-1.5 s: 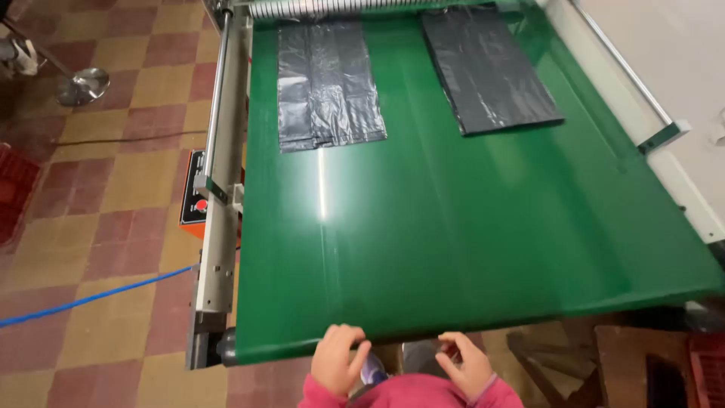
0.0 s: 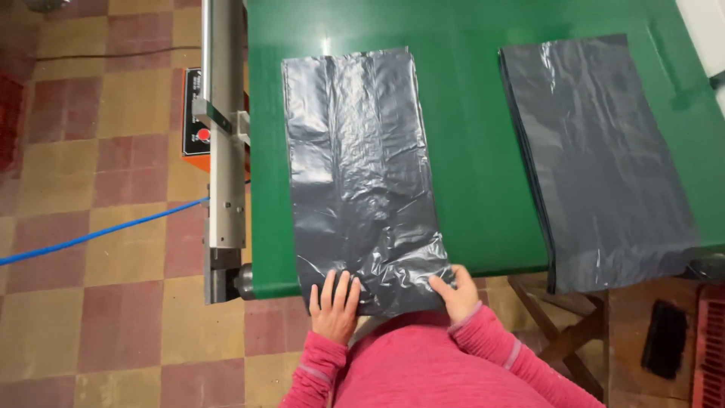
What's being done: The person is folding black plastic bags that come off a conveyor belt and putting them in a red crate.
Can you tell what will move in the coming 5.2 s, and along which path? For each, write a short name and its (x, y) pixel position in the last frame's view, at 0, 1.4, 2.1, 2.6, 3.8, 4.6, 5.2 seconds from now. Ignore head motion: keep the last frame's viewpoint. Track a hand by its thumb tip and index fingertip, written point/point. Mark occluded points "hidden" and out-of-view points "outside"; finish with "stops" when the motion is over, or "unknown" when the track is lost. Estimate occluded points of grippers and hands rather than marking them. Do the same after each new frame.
black plastic bag stack: (362, 181) (389, 150) (414, 132) (430, 168) (393, 199) stops
black plastic bag stack: (598, 161) (598, 161) (598, 161) (598, 161) (548, 192) (531, 145) (531, 183)
left hand: (356, 299)/(356, 279) (294, 143)/(339, 140) (400, 145)/(372, 108) (396, 221)/(392, 216) (572, 274)/(594, 269) (505, 74)/(486, 63) (461, 144)/(483, 147)
right hand: (432, 278)/(435, 271) (435, 126)/(426, 113) (420, 130)/(429, 86) (409, 226)/(397, 203) (601, 296)/(592, 281) (603, 69)/(623, 30) (633, 189)/(633, 176)

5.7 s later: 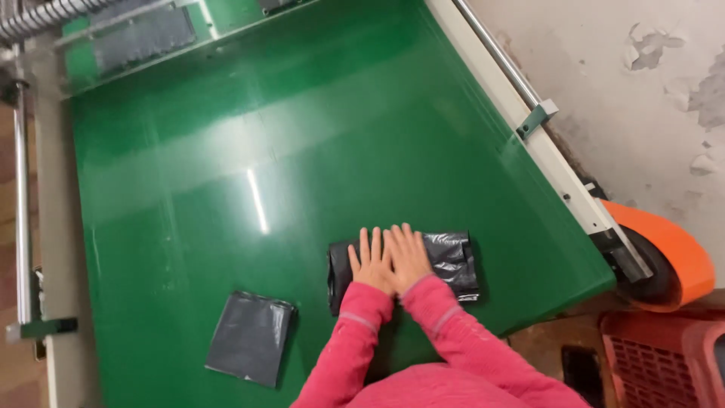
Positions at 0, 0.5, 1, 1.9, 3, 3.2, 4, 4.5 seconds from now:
black plastic bag stack: (250, 338) (250, 338) (250, 338) (250, 338) (608, 407) outside hidden hidden
black plastic bag stack: (403, 270) (404, 278) (412, 291) (295, 330) outside outside hidden hidden
left hand: (402, 264)/(390, 229) (356, 316)/(336, 274) (382, 269)/(391, 301) (265, 325)/(252, 321) outside/(560, 407) outside outside/(276, 399) outside
right hand: (376, 260)/(385, 224) (435, 287)/(453, 247) (419, 327)/(413, 317) (330, 316)/(332, 290) outside outside outside/(359, 396) (341, 405)/(352, 372)

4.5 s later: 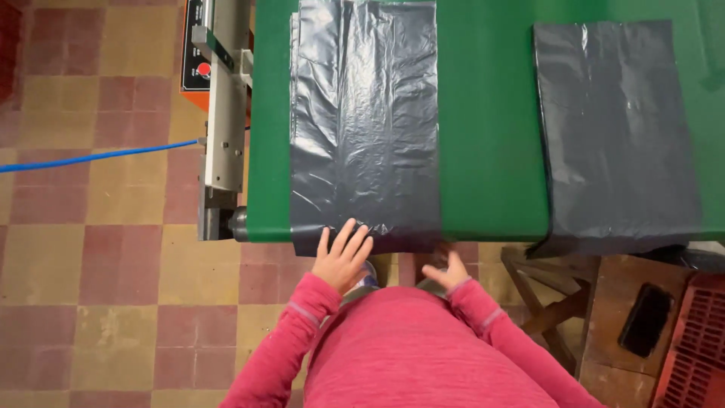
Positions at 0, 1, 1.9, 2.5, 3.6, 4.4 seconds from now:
black plastic bag stack: (365, 127) (354, 136) (400, 115) (396, 121) (416, 150) (409, 144)
black plastic bag stack: (617, 136) (617, 136) (617, 136) (617, 136) (617, 136) (601, 165)
left hand: (365, 266)/(367, 237) (367, 267)/(372, 248) (332, 68)/(328, 55) (296, 112)/(345, 105) (371, 129)/(368, 150) (585, 273)/(610, 267)
right hand: (426, 266)/(438, 244) (420, 240)/(433, 220) (447, 32)/(461, 21) (447, 106)/(440, 83) (428, 175)/(424, 169) (579, 268)/(562, 252)

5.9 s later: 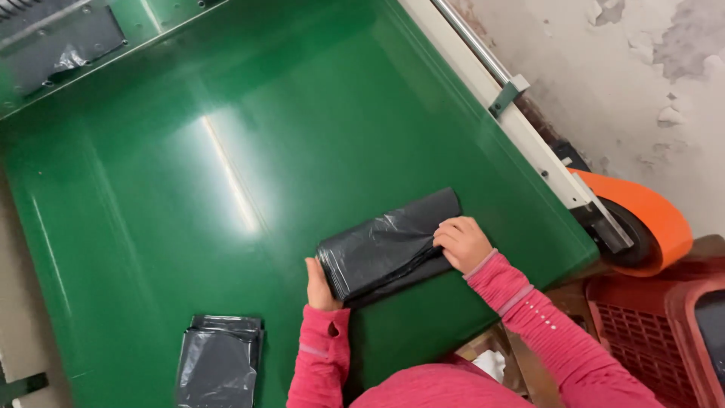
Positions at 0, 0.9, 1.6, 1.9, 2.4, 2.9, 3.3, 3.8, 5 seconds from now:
black plastic bag stack: (220, 363) (220, 363) (220, 363) (220, 363) (220, 363) (280, 371) outside outside hidden
black plastic bag stack: (391, 247) (404, 267) (415, 264) (428, 262) (302, 292) (314, 311) (381, 350) outside hidden
black plastic bag stack: hidden hidden hidden hidden hidden outside outside outside (439, 182)
left hand: (307, 259)/(332, 243) (393, 308)/(364, 258) (397, 279)/(401, 291) (404, 269)/(384, 262) (251, 332)/(235, 330) (271, 330)/(250, 319) outside/(369, 397) (358, 340)/(350, 330) (476, 278)/(475, 247)
right hand: (444, 247)/(438, 243) (428, 271)/(444, 230) (430, 316)/(422, 309) (452, 279)/(443, 273) (314, 308)/(315, 287) (302, 342)/(317, 300) outside/(406, 379) outside (511, 248)/(516, 234)

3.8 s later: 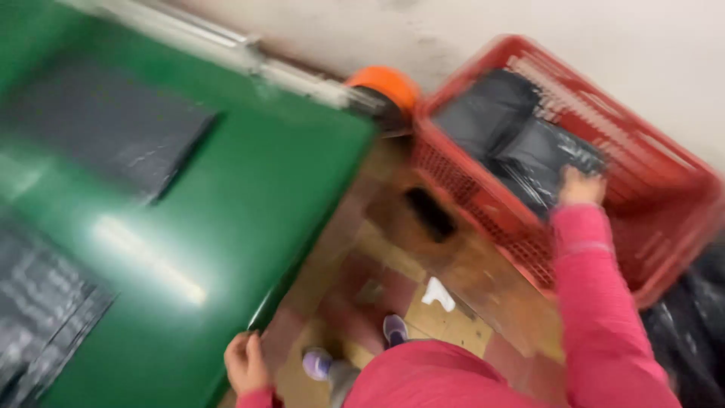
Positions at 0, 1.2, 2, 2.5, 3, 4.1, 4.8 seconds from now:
black plastic bag stack: (111, 127) (225, 159) (234, 201) (236, 207) (242, 215) (252, 222) (268, 242)
left hand: (253, 336)/(244, 333) (306, 222)/(285, 199) (237, 210)/(206, 193) (295, 262)/(266, 232) (299, 306)/(294, 303) (137, 234)/(134, 234) (186, 265)/(165, 263)
right hand: (563, 173)/(572, 171) (310, 183)/(312, 172) (267, 235)/(239, 209) (349, 225)/(317, 217) (344, 221)/(335, 215) (208, 178)/(201, 165) (249, 233)/(239, 220)

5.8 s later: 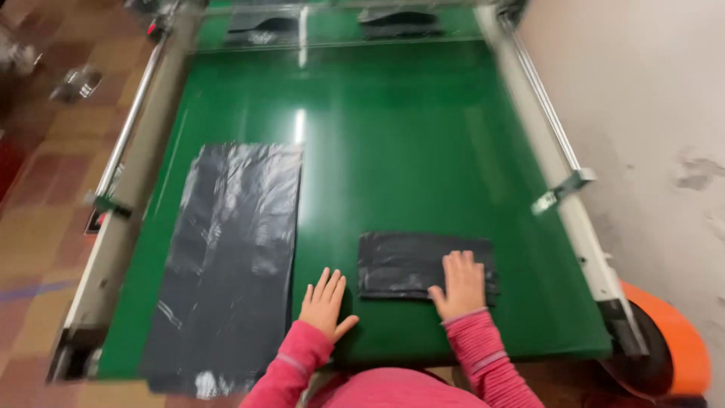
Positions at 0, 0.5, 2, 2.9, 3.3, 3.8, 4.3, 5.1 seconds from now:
black plastic bag stack: (230, 263) (223, 284) (235, 266) (244, 257) (252, 263) (242, 292) (254, 293) (252, 231)
black plastic bag stack: (424, 267) (477, 288) (477, 288) (477, 288) (477, 288) (452, 290) (457, 344) (450, 175)
left hand: (354, 316)/(339, 275) outside/(176, 387) (150, 273)/(149, 263) (144, 246)/(191, 242) (201, 305)/(201, 298) (167, 327)/(182, 318) (158, 294)/(181, 282) (189, 233)/(205, 213)
right hand: (429, 289)/(446, 256) outside/(259, 393) (334, 252)/(318, 270) (275, 268)/(264, 254) (234, 313)/(226, 280) (382, 325)/(380, 294) (478, 347)/(473, 330) (436, 208)/(424, 191)

